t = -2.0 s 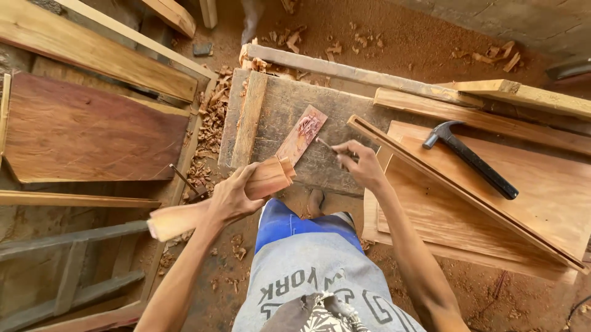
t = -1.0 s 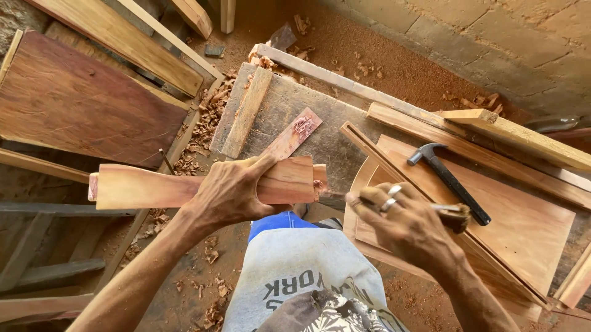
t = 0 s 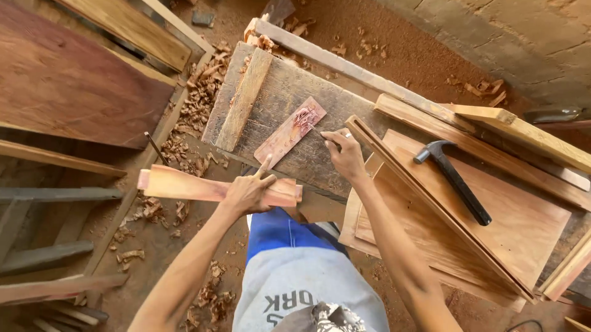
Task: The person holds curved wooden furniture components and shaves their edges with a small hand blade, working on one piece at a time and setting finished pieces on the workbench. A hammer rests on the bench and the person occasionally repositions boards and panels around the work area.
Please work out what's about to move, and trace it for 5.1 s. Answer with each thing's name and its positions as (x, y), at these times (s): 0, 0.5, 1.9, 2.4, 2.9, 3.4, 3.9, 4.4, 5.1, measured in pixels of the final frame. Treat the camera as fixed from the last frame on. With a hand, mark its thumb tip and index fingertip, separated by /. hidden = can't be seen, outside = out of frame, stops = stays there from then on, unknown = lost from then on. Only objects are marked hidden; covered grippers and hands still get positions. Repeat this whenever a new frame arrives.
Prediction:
stacked curved wooden rails: (220, 189) (224, 192) (218, 183) (207, 199) (205, 215) (206, 219) (207, 217) (230, 231) (207, 254)
small hand chisel: (338, 147) (331, 140) (346, 170) (377, 211) (381, 220) (394, 215) (400, 218) (393, 187) (341, 214)
left hand: (268, 207)/(272, 179) (275, 200)/(272, 173) (270, 194)/(265, 158) (273, 216)/(267, 175) (274, 228)/(268, 184) (276, 236)/(270, 191) (275, 234)/(270, 188) (287, 255)/(272, 197) (256, 212)/(255, 217)
right hand: (327, 142)/(323, 133) (318, 131)/(310, 127) (332, 173)/(324, 161) (362, 214)/(337, 204) (361, 221)/(334, 206) (367, 213)/(351, 206) (375, 222)/(355, 212) (373, 183)/(368, 169) (324, 214)/(316, 210)

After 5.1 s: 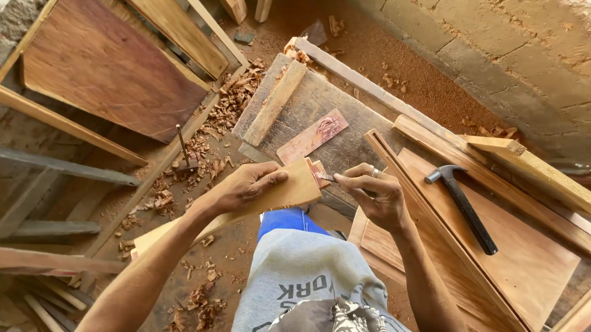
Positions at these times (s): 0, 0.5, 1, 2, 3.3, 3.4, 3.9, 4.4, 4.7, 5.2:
stacked curved wooden rails: (231, 207) (224, 206) (221, 209) (222, 207) (283, 99) (284, 92) (299, 86) stops
small hand chisel: (360, 188) (392, 190) (391, 194) (401, 184) (360, 150) (359, 151) (361, 134) (355, 149) (352, 158) (352, 157)
small wooden glue board: (312, 137) (312, 137) (312, 137) (312, 137) (312, 137) (312, 137) (311, 153) (314, 151) (318, 144) (318, 138)
left hand: (283, 174)/(279, 184) (284, 180)/(283, 187) (286, 184)/(282, 188) (289, 195)/(285, 195) (324, 80)/(318, 80) (327, 76)/(323, 74) (286, 174)/(285, 144) (292, 146)/(298, 151) (294, 133)/(301, 141) (300, 127)/(305, 134)
right hand: (344, 188)/(338, 181) (369, 199)/(349, 195) (365, 200)/(344, 193) (378, 193)/(364, 188) (357, 147)/(357, 144) (356, 149)/(357, 145) (358, 131)/(358, 122) (353, 148)/(352, 138) (351, 157)/(347, 150) (350, 154)/(345, 150)

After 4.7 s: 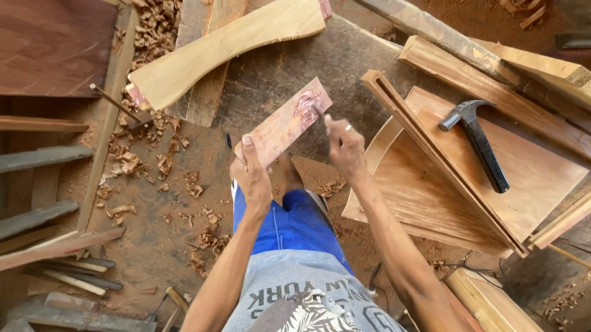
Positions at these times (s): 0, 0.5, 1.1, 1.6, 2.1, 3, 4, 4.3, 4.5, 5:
stacked curved wooden rails: (231, 42) (231, 42) (231, 42) (231, 42) (223, 62) (204, 276) (191, 264) (226, 242) (230, 256) (138, 89)
small hand chisel: (334, 132) (334, 127) (313, 148) (317, 157) (375, 201) outside outside (484, 331) (451, 316) (449, 296)
left hand: (244, 136)/(260, 136) (251, 136)/(262, 131) (247, 137)/(261, 134) (248, 135)/(261, 132) (268, 67)/(253, 11) outside/(333, 291) outside outside/(299, 257) outside/(326, 281) (94, 73)/(107, 62)
right hand: (332, 130)/(326, 122) (330, 122)/(323, 119) (310, 144)/(301, 145) (312, 153)/(305, 146) (378, 182)/(376, 171) outside outside (487, 315)/(494, 302) (454, 299)/(460, 285) (457, 278)/(462, 270)

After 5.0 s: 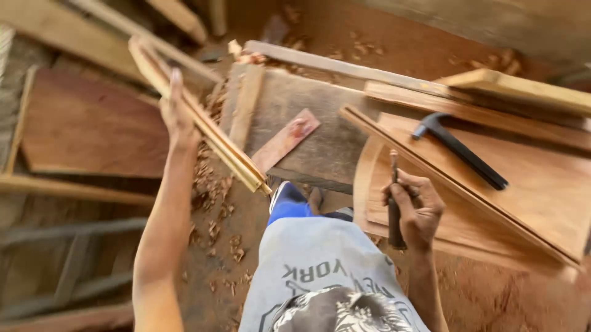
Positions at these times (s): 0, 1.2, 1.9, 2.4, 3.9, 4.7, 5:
stacked curved wooden rails: (198, 114) (279, 96) stops
small hand chisel: (395, 203) (308, 122) (396, 106) (390, 110) (381, 109) (377, 128) (364, 134)
small wooden glue board: (285, 141) (286, 131) (288, 130) (288, 130) (288, 130) (288, 130) (301, 131)
left hand: (177, 76)/(183, 84) (274, 148)/(269, 115) (342, 107)/(348, 90) (337, 105)/(347, 91) (337, 104)/(346, 92) (337, 105)/(345, 93) (314, 126)/(306, 101)
right hand: (395, 185)/(396, 176) (303, 120)/(299, 110) (383, 99)/(380, 92) (376, 105)/(372, 102) (369, 105)/(364, 104) (365, 123)/(360, 121) (364, 123)/(363, 121)

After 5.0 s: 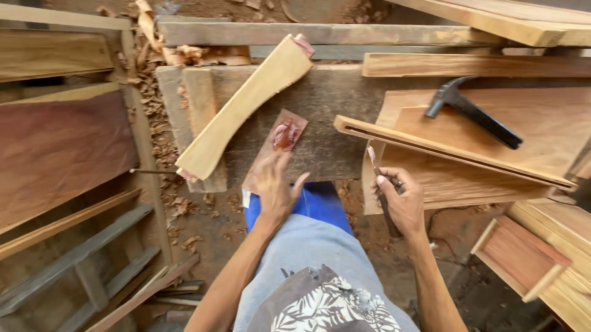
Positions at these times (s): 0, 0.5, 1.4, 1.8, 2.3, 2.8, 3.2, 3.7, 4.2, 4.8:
small hand chisel: (383, 194) (307, 195) (301, 200) (310, 207) (293, 202) (326, 213) (303, 201) (308, 210) (299, 207) (325, 202)
small wooden glue board: (276, 150) (266, 181) (279, 180) (279, 182) (277, 181) (275, 180) (273, 179) (270, 179) (269, 180) (269, 186)
left hand: (307, 175)/(288, 152) (275, 220)/(246, 192) (271, 216)/(253, 207) (268, 218)/(253, 207) (267, 214)/(252, 205) (266, 213)/(251, 204) (262, 213)/(249, 203) (262, 213)/(249, 202) (258, 212)/(246, 201) (268, 219)/(240, 192)
right hand: (378, 177)/(374, 169) (301, 194)/(299, 186) (294, 197)/(291, 192) (305, 206)/(304, 201) (289, 200)/(287, 197) (313, 206)/(314, 206) (297, 197)/(296, 201) (303, 211)/(303, 211) (291, 205)/(292, 214) (316, 198)/(312, 185)

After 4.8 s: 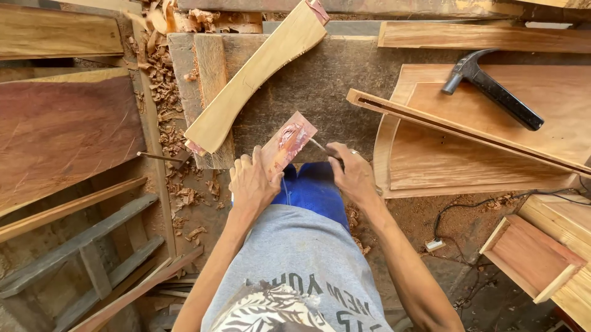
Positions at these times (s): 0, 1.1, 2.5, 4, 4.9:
small hand chisel: (342, 163) (321, 156) (438, 128) (425, 108) (436, 209)
small wooden glue board: (284, 148) (283, 145) (279, 127) stops
left hand: (281, 176)/(255, 146) (282, 173)/(254, 143) (363, 98)/(370, 84) (363, 94)/(369, 90) (396, 116)/(407, 91)
right hand: (332, 159)/(329, 145) (310, 151)/(308, 145) (420, 118)/(416, 118) (410, 102)/(402, 101) (449, 195)/(448, 188)

